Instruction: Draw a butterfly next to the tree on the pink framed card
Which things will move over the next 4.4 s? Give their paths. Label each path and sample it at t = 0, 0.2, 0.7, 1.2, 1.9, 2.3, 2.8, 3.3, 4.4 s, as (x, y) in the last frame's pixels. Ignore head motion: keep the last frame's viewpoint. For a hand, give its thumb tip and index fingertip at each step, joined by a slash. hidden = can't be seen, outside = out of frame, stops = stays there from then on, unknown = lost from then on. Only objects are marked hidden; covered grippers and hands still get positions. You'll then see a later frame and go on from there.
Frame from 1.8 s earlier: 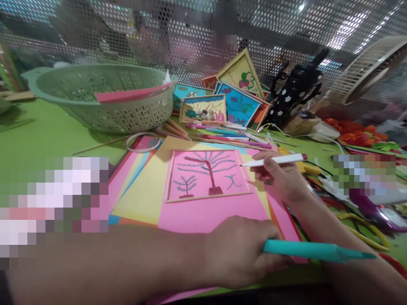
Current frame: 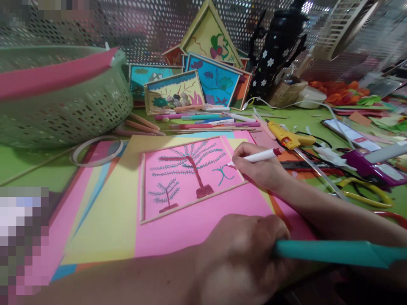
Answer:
right hand: (233, 160)/(236, 164) (233, 160)/(236, 165) (233, 161)/(237, 166) (234, 161)/(237, 165) (236, 161)/(240, 166) (237, 161)/(242, 166) (237, 162)/(241, 167) (238, 162)/(243, 169) (227, 162)/(234, 164)

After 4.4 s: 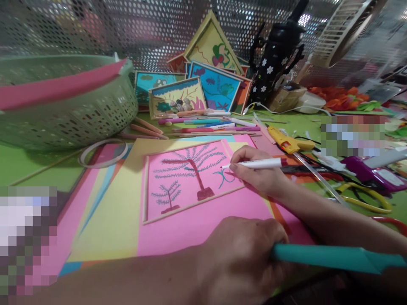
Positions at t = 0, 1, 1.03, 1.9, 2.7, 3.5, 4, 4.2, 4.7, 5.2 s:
white marker with red end: (254, 164) (241, 174) (241, 173) (241, 174) (240, 177) (241, 177) (248, 176) stops
right hand: (227, 166)/(234, 168) (224, 176)/(226, 179) (224, 176)/(226, 179) (224, 175)/(226, 179) (221, 179)/(223, 181) (221, 179)/(223, 183) (228, 176)/(232, 181) (227, 178)/(230, 184) stops

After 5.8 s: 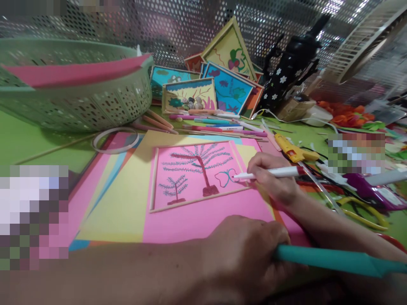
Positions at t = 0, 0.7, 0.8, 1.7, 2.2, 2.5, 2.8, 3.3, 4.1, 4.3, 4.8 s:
white marker with red end: (268, 174) (271, 168) (272, 168) (270, 170) (270, 170) (264, 171) (262, 167) (261, 167) (260, 168) (259, 169) (259, 171)
left hand: (302, 266)/(273, 264) (300, 268)/(274, 264) (299, 267)/(275, 263) (295, 267)/(278, 267) (300, 267)/(277, 265) (297, 266)/(274, 263) (298, 264)/(275, 263) (299, 265)/(275, 263) (301, 268)/(276, 265) (300, 268)/(275, 263) (291, 265)/(274, 264)
right hand: (249, 170)/(251, 178) (255, 162)/(256, 172) (255, 163)/(257, 173) (250, 166)/(256, 175) (250, 167)/(255, 175) (245, 165)/(250, 174) (245, 161)/(249, 171) (245, 162)/(249, 171) (243, 163)/(247, 172) (243, 164)/(246, 173) (240, 167)/(244, 175)

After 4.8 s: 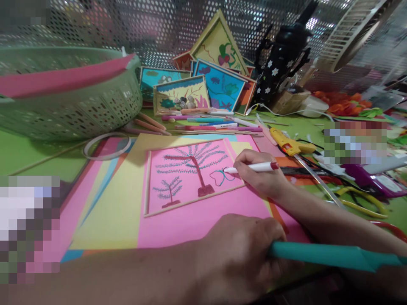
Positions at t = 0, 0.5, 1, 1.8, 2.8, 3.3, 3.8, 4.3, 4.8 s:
white marker with red end: (252, 168) (252, 170) (254, 170) (256, 170) (260, 166) (264, 163) (251, 168) (244, 172) (243, 172)
left hand: (288, 261)/(271, 261) (293, 262)/(270, 261) (289, 262)/(271, 262) (287, 259)/(271, 263) (294, 262)/(274, 261) (294, 263)/(271, 261) (295, 264)/(271, 261) (294, 261)/(274, 262) (299, 266)/(277, 265)
right hand: (234, 164)/(238, 173) (236, 167)/(240, 175) (238, 168)/(243, 176) (241, 169)/(244, 177) (244, 167)/(250, 176) (246, 159)/(249, 169) (232, 166)/(236, 172) (225, 174)/(227, 178) (225, 172)/(226, 177)

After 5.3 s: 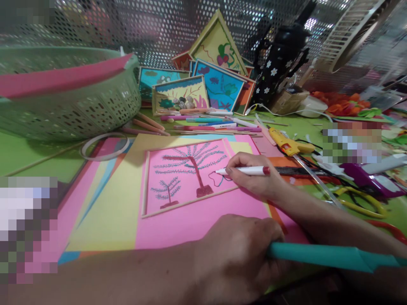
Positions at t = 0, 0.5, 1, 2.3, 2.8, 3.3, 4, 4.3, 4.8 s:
white marker with red end: (244, 171) (243, 171) (245, 170) (243, 171) (244, 171) (245, 170) (250, 168) stops
right hand: (226, 170)/(228, 176) (224, 170)/(227, 176) (227, 168)/(230, 175) (226, 170)/(228, 175) (226, 170)/(228, 176) (228, 169)/(230, 175) (233, 167)/(238, 174) stops

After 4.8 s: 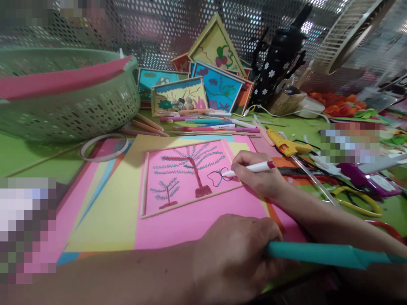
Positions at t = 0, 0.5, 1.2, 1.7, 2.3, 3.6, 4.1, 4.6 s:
right hand: (232, 167)/(235, 175) (233, 170)/(236, 177) (233, 170)/(237, 177) (232, 172)/(236, 179) (229, 176)/(234, 184) (228, 175)/(232, 181) (227, 178)/(233, 184) (236, 168)/(240, 177)

